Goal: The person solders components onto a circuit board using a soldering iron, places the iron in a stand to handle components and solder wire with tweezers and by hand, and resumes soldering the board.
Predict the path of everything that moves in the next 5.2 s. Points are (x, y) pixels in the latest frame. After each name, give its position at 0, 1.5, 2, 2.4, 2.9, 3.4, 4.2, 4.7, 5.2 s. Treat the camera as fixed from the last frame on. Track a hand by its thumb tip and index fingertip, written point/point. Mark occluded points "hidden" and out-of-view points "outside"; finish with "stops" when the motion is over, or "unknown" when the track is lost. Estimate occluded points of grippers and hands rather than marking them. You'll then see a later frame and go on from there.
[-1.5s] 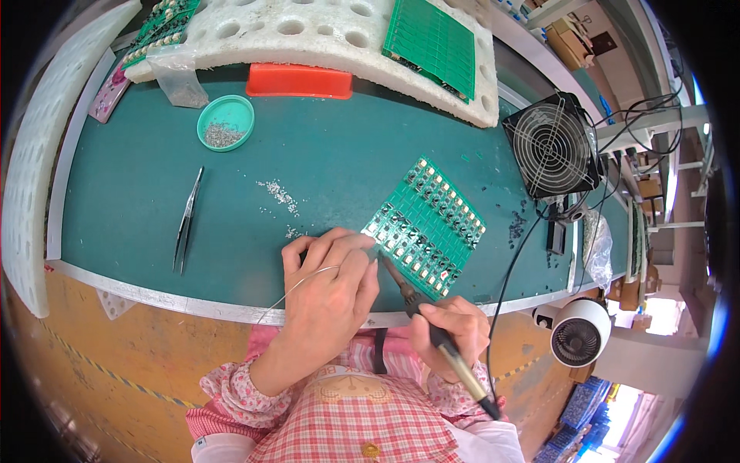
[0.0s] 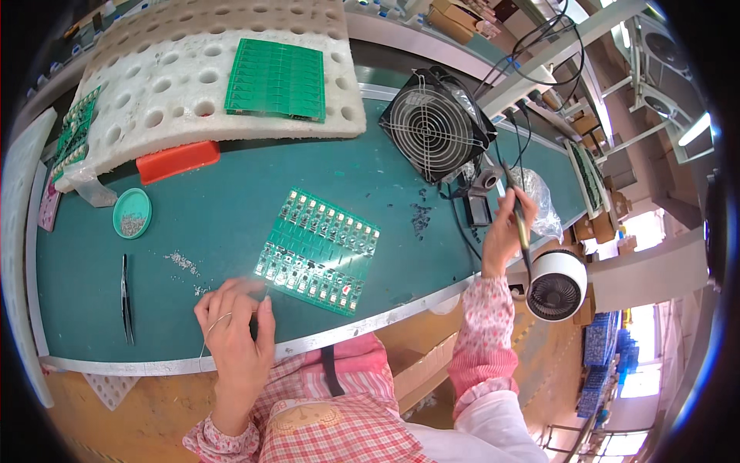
soldering iron: (518, 215) (378, 337) (358, 340) (343, 349) (340, 351) (352, 345) (357, 339) (377, 250) (367, 238)
thin solder wire: (223, 316) (239, 324) (245, 322) (248, 321) (245, 322) (246, 319) (244, 319) (241, 315) (242, 313)
left hand: (260, 303)/(258, 309) (275, 306)/(270, 314) (282, 304)/(275, 309) (283, 303)/(276, 306) (280, 303)/(274, 310) (282, 302)/(276, 305) stops
right hand: (510, 192)/(516, 191) (346, 331)/(359, 319) (326, 332)/(339, 322) (323, 335)/(323, 330) (322, 337)/(321, 331) (327, 333)/(333, 325) (332, 328)/(329, 322) (372, 229)/(371, 245) (355, 220)/(357, 237)

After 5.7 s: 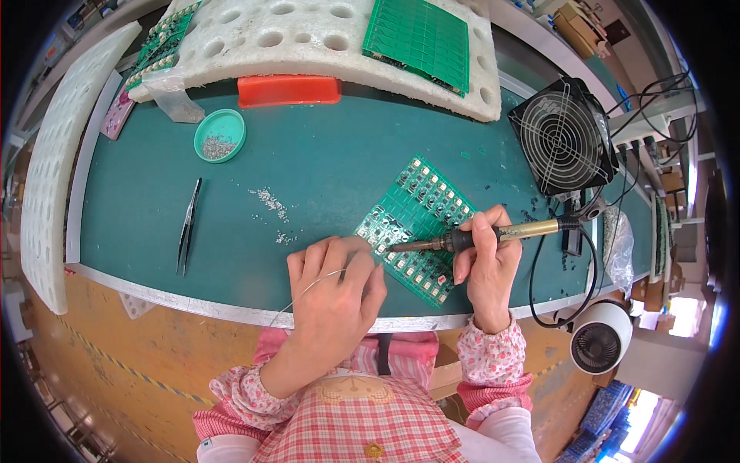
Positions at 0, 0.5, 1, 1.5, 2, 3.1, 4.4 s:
soldering iron: (480, 236) (509, 285) (475, 321) (457, 348) (436, 349) (467, 344) (492, 250)
thin solder wire: (323, 277) (313, 293) (332, 313) (329, 297) (334, 296) (333, 295) (325, 286)
left hand: (370, 270)/(365, 275) (369, 285)/(362, 290) (387, 313)/(376, 319) (377, 289)/(367, 302) stops
right hand: (477, 213)/(469, 233) (507, 268)/(497, 268) (448, 309)/(463, 297) (429, 332)/(443, 323) (407, 330)/(421, 320) (436, 331)/(442, 328) (484, 231)/(482, 244)

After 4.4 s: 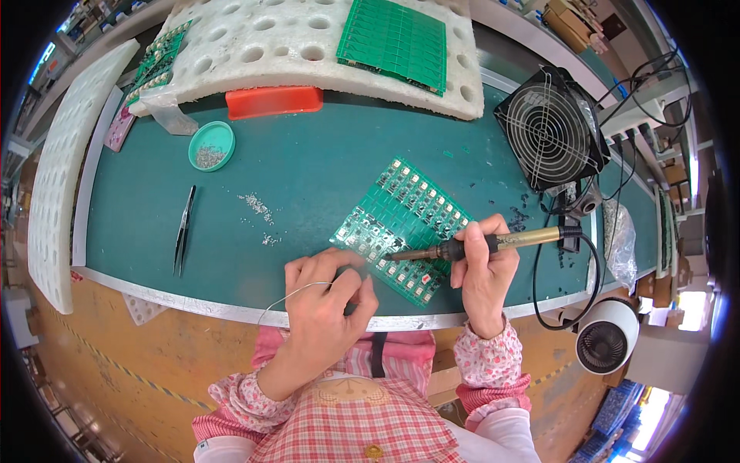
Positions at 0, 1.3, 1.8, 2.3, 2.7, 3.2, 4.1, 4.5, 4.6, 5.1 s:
soldering iron: (476, 245) (479, 328) (441, 347) (427, 354) (424, 354) (492, 301) (482, 256) (497, 321) (481, 346) (449, 353)
thin solder wire: (311, 285) (323, 286) (329, 284) (330, 284) (328, 285) (325, 286) (326, 285) (336, 297) stops
left hand: (361, 283)/(351, 296) (371, 289)/(359, 299) (377, 287)/(365, 295) (376, 288)/(365, 294) (374, 288)/(363, 295) (373, 286)/(364, 292) (373, 285)/(364, 291) (381, 298)/(372, 305) (382, 297)/(373, 302) (383, 294)/(373, 298)
right hand: (466, 226)/(466, 240) (461, 307)/(468, 303) (414, 328)/(427, 319) (407, 331)/(409, 326) (404, 332)/(408, 323) (470, 286)/(473, 289) (479, 235)/(469, 248) (494, 303)/(490, 300) (463, 326)/(470, 321) (423, 332)/(432, 328)

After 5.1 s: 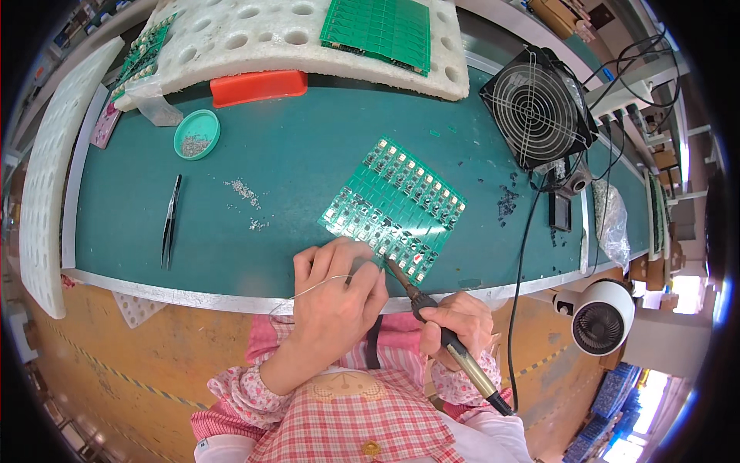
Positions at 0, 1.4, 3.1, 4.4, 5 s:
soldering iron: (445, 335) (423, 344) (438, 345) (492, 255) (485, 246)
right hand: (417, 314)/(427, 309) (402, 323)/(407, 314) (414, 325)/(427, 318) (488, 235)/(478, 248) (480, 225)/(468, 239)

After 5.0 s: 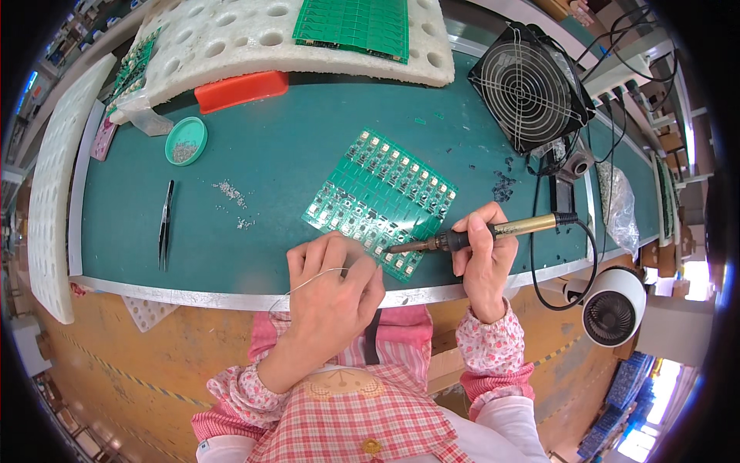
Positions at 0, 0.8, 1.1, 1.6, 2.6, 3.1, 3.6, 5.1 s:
soldering iron: (479, 235) (616, 227) (600, 243) (481, 285) (460, 334) (481, 305) (491, 256) (437, 346)
thin solder wire: (324, 272) (312, 277) (337, 283) (375, 292) (316, 293) (319, 291) (318, 294) (326, 291)
left hand: (373, 273)/(365, 272) (359, 275)/(355, 276) (382, 289)/(382, 283) (428, 309)/(418, 306) (367, 286)/(359, 295) (370, 284)/(361, 294) (369, 288)/(360, 294) (375, 287)/(364, 299)
right hand: (472, 212)/(461, 228) (613, 202)/(611, 197) (595, 222)/(593, 209) (472, 290)/(468, 278) (429, 326)/(446, 309) (453, 294)/(464, 287) (486, 239)/(479, 247) (418, 324)/(421, 321)

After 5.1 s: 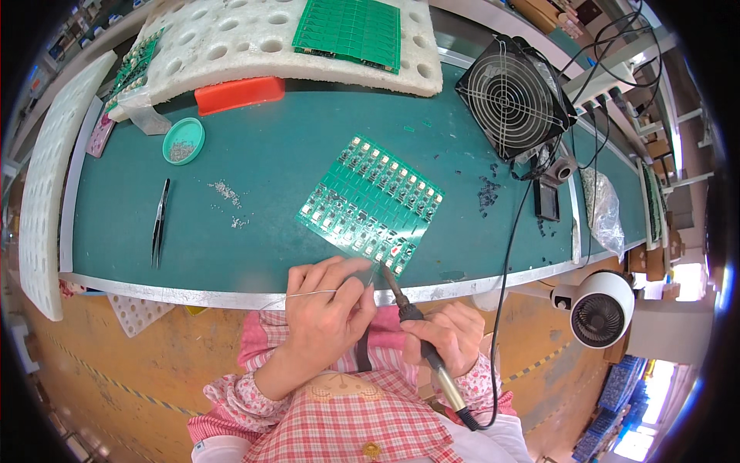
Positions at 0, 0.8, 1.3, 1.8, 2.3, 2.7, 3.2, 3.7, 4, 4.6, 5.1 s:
soldering iron: (425, 345) (461, 334) (447, 340) (442, 344) (439, 345) (492, 276) (476, 254) (475, 261) (488, 272) (494, 301) (459, 347)
thin solder wire: (316, 292) (313, 293) (316, 294) (321, 293) (320, 293) (321, 291) (322, 290) (321, 290) (320, 294) (331, 296) (337, 291)
green circuit board with components: (371, 204) (371, 204) (371, 204) (371, 204) (371, 204) (371, 204) (371, 204) (371, 204) (384, 215) stops
left hand: (363, 289)/(353, 300) (362, 290)/(353, 300) (368, 293)/(360, 297) (367, 290)/(362, 294) (368, 292)/(362, 294) (372, 291)/(363, 296) (373, 288)/(363, 295) (371, 288)/(363, 294) (373, 292)/(363, 298) (381, 293)/(373, 299) (383, 291)/(377, 294)
right hand: (407, 323)/(409, 319) (432, 324)/(442, 319) (422, 325)/(433, 320) (416, 326)/(427, 320) (415, 327)/(418, 325) (485, 259)/(477, 268) (470, 236)/(461, 250) (472, 242)/(464, 255) (483, 254)/(474, 264) (491, 293)/(494, 285) (438, 331)/(449, 327)

